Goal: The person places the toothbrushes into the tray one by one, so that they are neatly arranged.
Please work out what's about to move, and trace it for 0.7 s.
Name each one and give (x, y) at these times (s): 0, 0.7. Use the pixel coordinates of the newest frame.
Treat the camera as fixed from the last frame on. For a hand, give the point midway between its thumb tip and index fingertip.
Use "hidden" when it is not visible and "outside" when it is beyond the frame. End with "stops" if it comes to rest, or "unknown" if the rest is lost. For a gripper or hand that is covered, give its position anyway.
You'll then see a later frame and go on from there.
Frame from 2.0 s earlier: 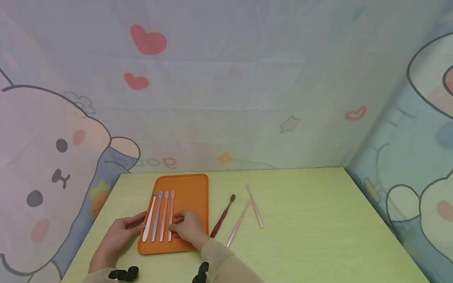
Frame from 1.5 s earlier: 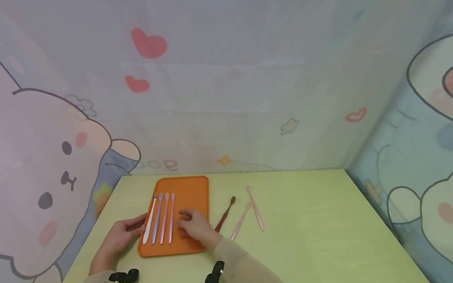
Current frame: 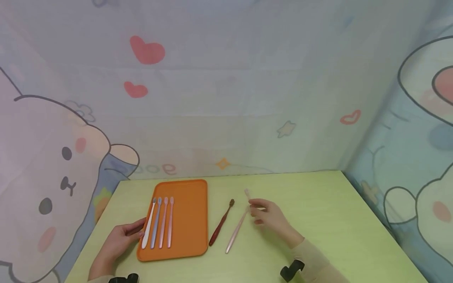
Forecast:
right hand: (247, 201) (263, 201)

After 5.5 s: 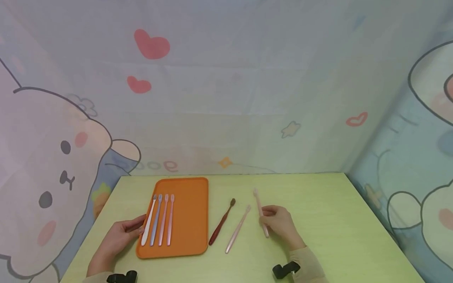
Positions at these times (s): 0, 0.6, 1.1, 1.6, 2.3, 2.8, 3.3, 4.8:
pink toothbrush: (260, 212) (256, 211) (243, 215) (235, 220) (222, 223) (204, 223) (190, 224) (180, 221)
right hand: (258, 210) (253, 208) (242, 212) (232, 217) (220, 219) (203, 220) (190, 221) (180, 218)

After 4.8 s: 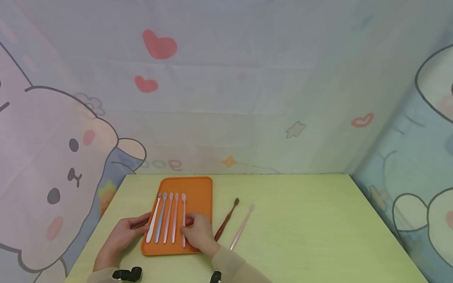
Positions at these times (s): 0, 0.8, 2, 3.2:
right hand: (184, 217) (183, 215) (185, 213) (191, 208)

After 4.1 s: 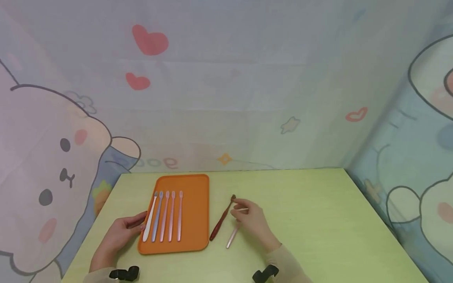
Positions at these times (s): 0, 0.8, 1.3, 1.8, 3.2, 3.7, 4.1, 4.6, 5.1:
pink toothbrush: (238, 225) (239, 225) (239, 225) (241, 225) (244, 225) (246, 224) (246, 222) (238, 221) (228, 221)
right hand: (231, 202) (240, 214) (237, 217) (239, 217) (242, 217) (243, 217) (243, 215) (236, 213) (225, 212)

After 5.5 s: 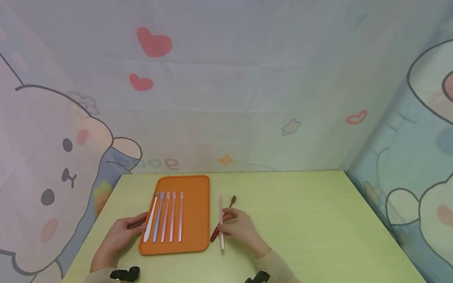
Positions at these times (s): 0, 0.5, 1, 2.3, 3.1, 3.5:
pink toothbrush: (221, 222) (209, 220) (192, 219) (189, 216) stops
right hand: (219, 214) (207, 212) (193, 212) (188, 212) (189, 211) (191, 208)

